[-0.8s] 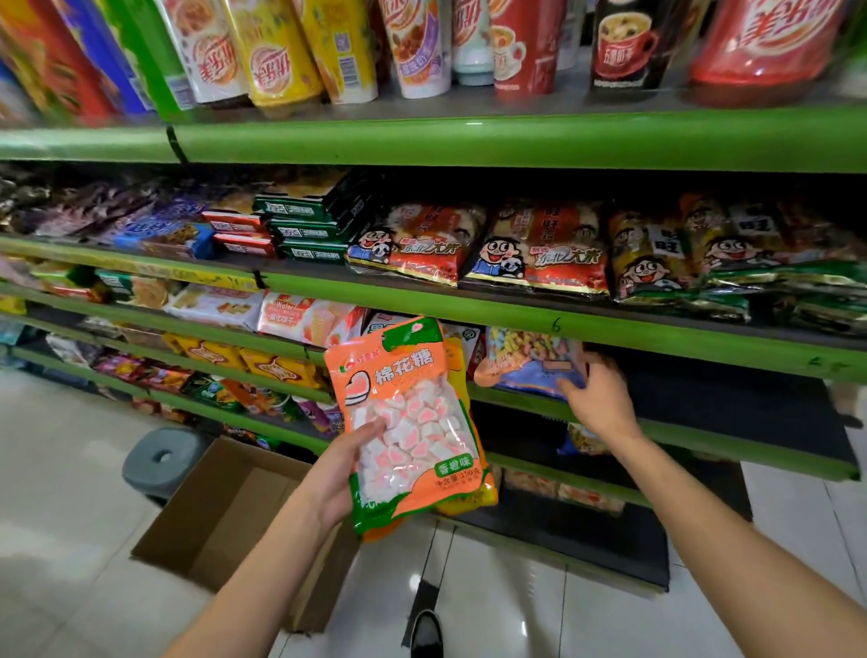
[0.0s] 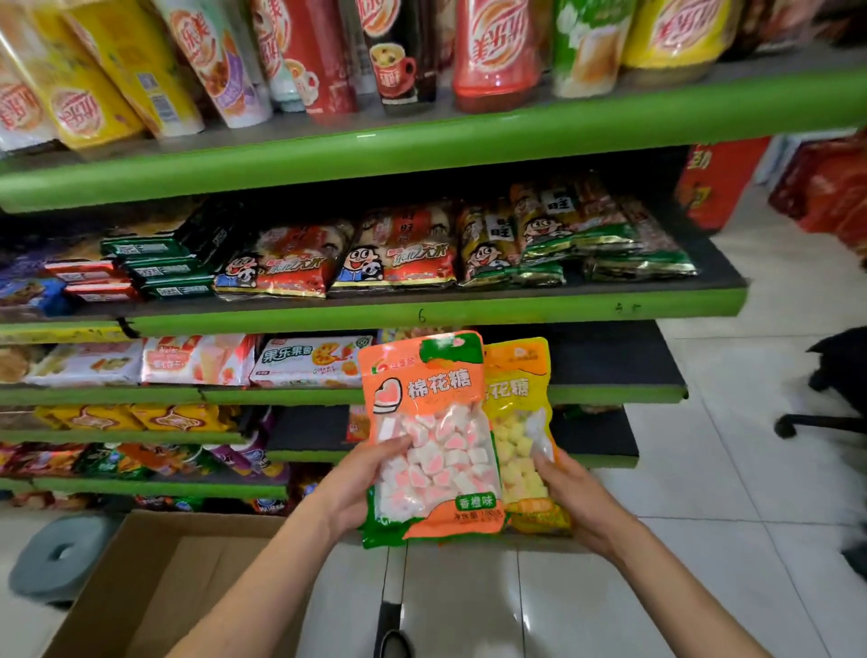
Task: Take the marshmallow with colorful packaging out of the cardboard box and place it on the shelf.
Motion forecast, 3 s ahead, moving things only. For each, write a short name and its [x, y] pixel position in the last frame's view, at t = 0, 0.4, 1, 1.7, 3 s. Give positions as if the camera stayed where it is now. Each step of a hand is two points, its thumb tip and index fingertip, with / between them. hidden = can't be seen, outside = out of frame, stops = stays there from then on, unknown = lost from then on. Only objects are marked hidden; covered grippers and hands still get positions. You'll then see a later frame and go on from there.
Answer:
orange and green marshmallow bag: [431, 437] [494, 432] [533, 355] [519, 349] [510, 351]
yellow marshmallow bag: [515, 434] [601, 409] [618, 366] [603, 356] [612, 352]
blue bag of multicolored marshmallows: [406, 334] [406, 334] [406, 334] [406, 334] [412, 352]
left hand: [417, 444]/[428, 446] [474, 463]/[477, 436] [518, 357]/[503, 354] [526, 371]/[532, 344] [460, 375]/[455, 355]
right hand: [529, 447]/[513, 436] [635, 418]/[612, 411] [633, 373]/[656, 340] [593, 366]/[585, 341] [573, 381]/[577, 356]

